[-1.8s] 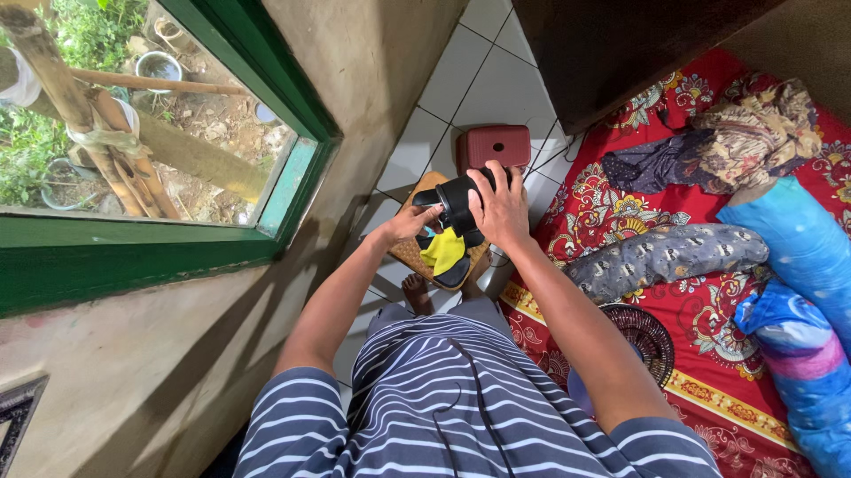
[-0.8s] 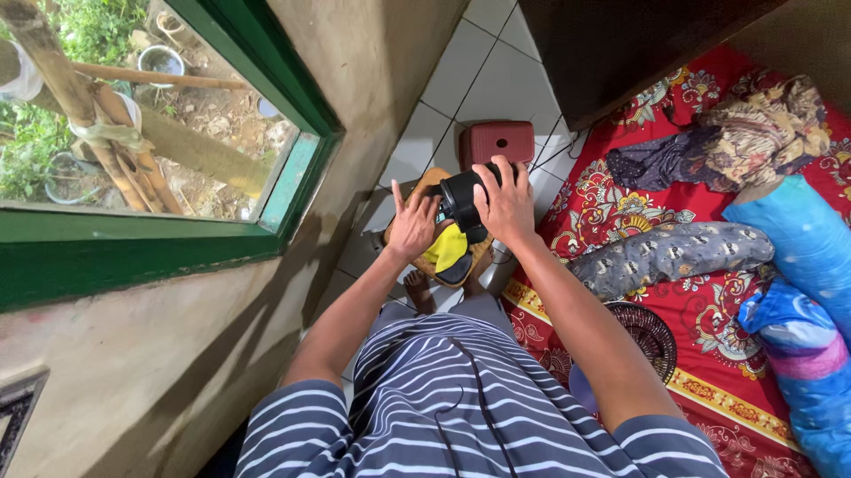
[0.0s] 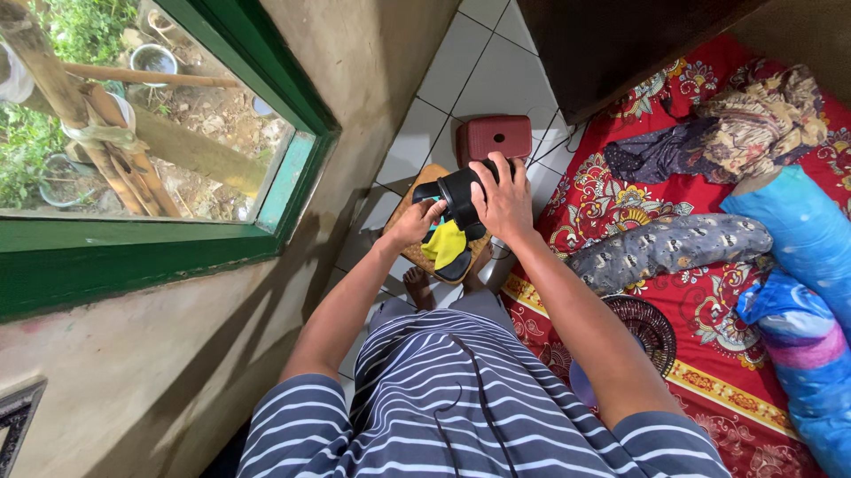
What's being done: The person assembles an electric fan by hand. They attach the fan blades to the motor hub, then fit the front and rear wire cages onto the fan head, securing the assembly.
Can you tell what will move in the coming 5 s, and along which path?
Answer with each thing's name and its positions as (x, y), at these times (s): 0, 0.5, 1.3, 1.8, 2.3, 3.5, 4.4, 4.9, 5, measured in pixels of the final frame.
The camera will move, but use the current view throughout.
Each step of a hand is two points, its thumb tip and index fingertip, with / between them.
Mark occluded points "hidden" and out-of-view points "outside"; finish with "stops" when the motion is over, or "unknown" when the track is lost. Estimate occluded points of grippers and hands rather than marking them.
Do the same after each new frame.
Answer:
blue three-blade fan propeller: (581, 382) (581, 382) (581, 382) (581, 382) (684, 352) (707, 255) (557, 214) (355, 192) (342, 197)
black fan motor and stand: (468, 190) (475, 191) (489, 186) (489, 186) (489, 186) (489, 186) (489, 186) (489, 186) (465, 168)
left hand: (444, 203)/(437, 220) (412, 202)/(430, 216) (474, 281)/(475, 272) (522, 314)/(520, 307) (549, 314)/(546, 307) (553, 240)/(550, 228) (497, 208)/(491, 188) (372, 198)/(359, 175) (368, 204)/(352, 184)
right hand: (473, 186)/(472, 163) (477, 187)/(479, 162) (541, 313)/(545, 300) (578, 357)/(583, 360) (574, 364)/(572, 365) (609, 282)/(596, 261) (556, 225)/(535, 215) (506, 178)/(507, 161) (496, 176)/(496, 157)

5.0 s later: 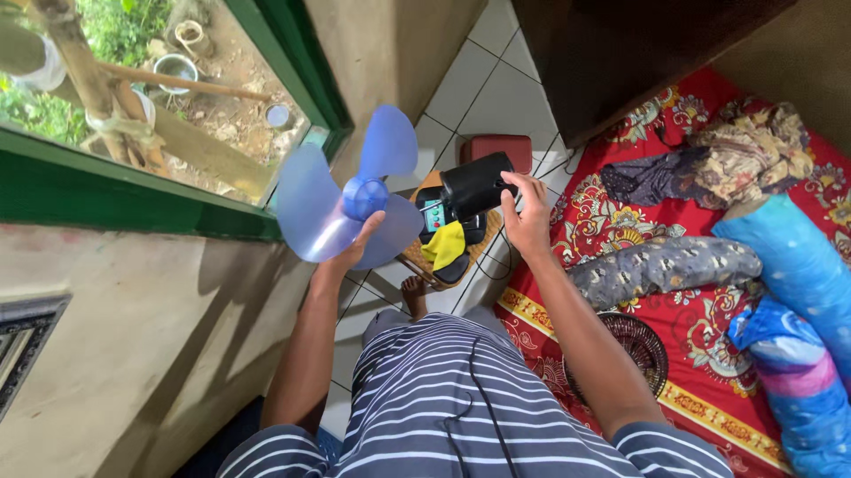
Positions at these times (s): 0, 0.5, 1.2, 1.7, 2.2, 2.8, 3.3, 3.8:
blue three-blade fan propeller: (363, 198) (355, 211) (364, 214) (375, 201) (530, 222) (569, 387) (599, 428) (599, 428)
left hand: (382, 213)/(368, 194) (369, 224)/(356, 211) (375, 228)/(364, 216) (384, 216)/(374, 192) (533, 253)/(529, 238) (536, 312)/(536, 305) (594, 355)/(597, 346) (557, 293)/(560, 283)
right hand: (505, 194)/(506, 176) (441, 225)/(461, 171) (455, 222)/(459, 171) (460, 211)/(479, 167) (555, 264)/(544, 258) (579, 387)/(574, 387) (592, 400)/(595, 400) (568, 318)/(570, 306)

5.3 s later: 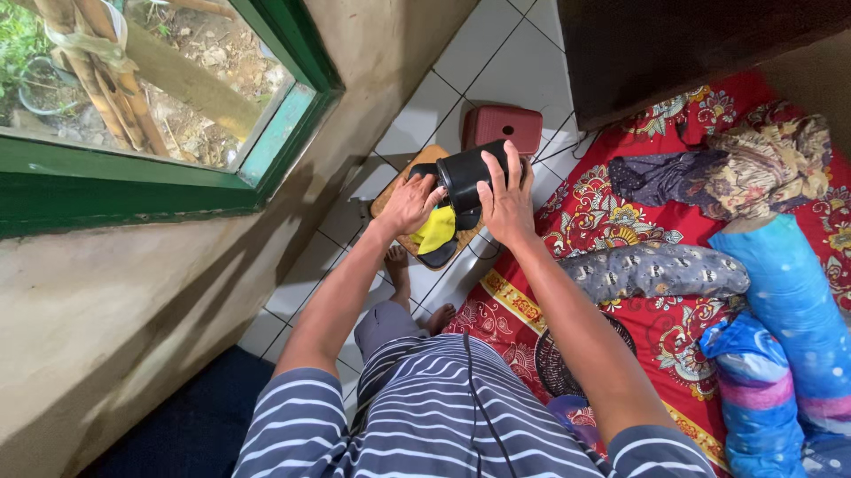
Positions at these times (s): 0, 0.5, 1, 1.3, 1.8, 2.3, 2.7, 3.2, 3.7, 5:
left hand: (443, 192)/(429, 194) (441, 183)/(436, 192) (445, 192)/(433, 173) (443, 189)/(433, 177) (441, 186)/(434, 184) (439, 183)/(434, 180) (445, 197)/(434, 172) (439, 179)/(438, 190) (441, 198)/(434, 174) (434, 169)/(436, 187)

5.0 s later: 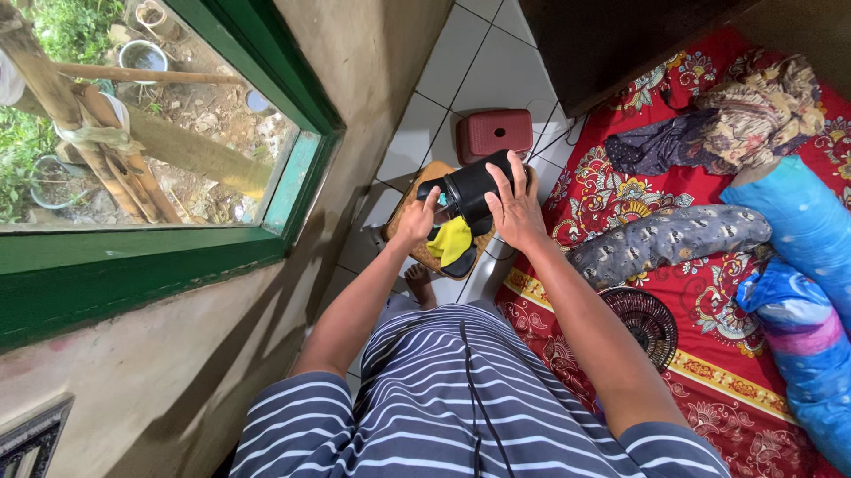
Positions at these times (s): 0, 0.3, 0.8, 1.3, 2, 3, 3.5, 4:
left hand: (439, 190)/(444, 206) (453, 207)/(444, 190) (433, 192)/(441, 197) (433, 193)/(447, 209) (440, 195)/(440, 203) (440, 208)/(442, 209) (443, 208)/(441, 208) (439, 200)/(442, 215)

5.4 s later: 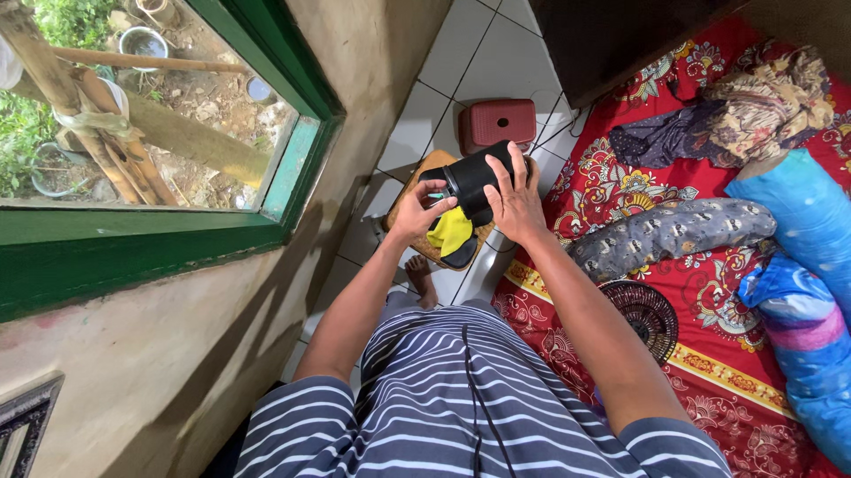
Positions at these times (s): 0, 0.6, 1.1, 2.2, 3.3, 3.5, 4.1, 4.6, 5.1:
black rear fan cage: (636, 323) (636, 323) (636, 323) (636, 323) (636, 323) (636, 323) (610, 315) (633, 323) (686, 359)
black fan motor and stand: (480, 178) (479, 176) (481, 176) (478, 175) (436, 171) stops
black plastic locking nut: (439, 195) (438, 193) (438, 195) (421, 213) (655, 387) (648, 400) (730, 390) (730, 390) hidden
left hand: (451, 200)/(444, 185) (440, 189)/(443, 189) (444, 192)/(446, 189) (402, 202)/(423, 212) (579, 349)/(567, 340) (574, 348)/(562, 339) (559, 310)/(538, 295) (587, 310)/(576, 304) (658, 348)/(654, 332)
right hand: (487, 186)/(489, 157) (486, 186)/(488, 156) (487, 186)/(490, 156) (490, 185)/(494, 153) (605, 375)/(617, 361) (599, 389)/(609, 379) (586, 372)/(593, 369) (553, 378)/(555, 374) (568, 399)/(567, 392)

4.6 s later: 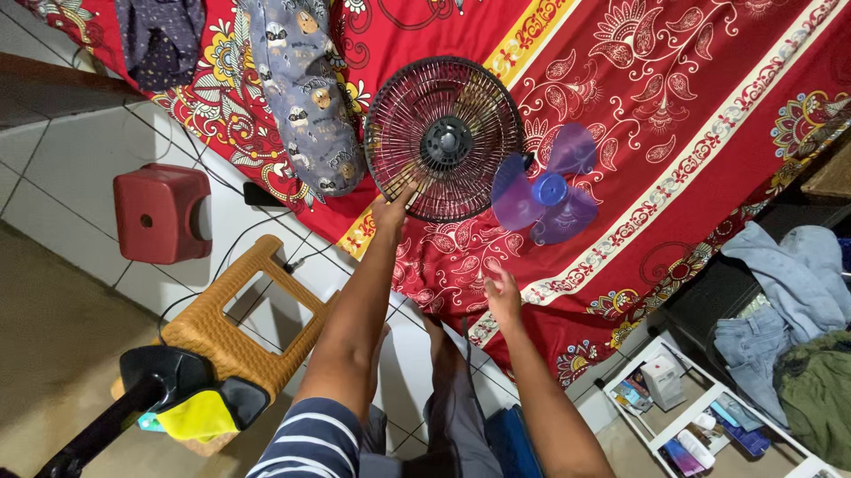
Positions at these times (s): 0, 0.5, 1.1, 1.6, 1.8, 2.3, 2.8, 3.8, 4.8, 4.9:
black rear fan cage: (445, 139) (459, 174) outside outside outside outside outside outside outside outside
black fan motor and stand: (33, 465) (33, 465) (33, 465) (33, 465) (33, 465) (61, 428) (86, 402) (80, 385) (69, 314) (72, 306)
left hand: (412, 188)/(405, 194) (439, 193)/(421, 174) outside outside outside outside outside outside outside outside
right hand: (487, 279)/(491, 264) (494, 315)/(492, 300) (436, 334)/(427, 317) outside outside outside outside outside outside outside

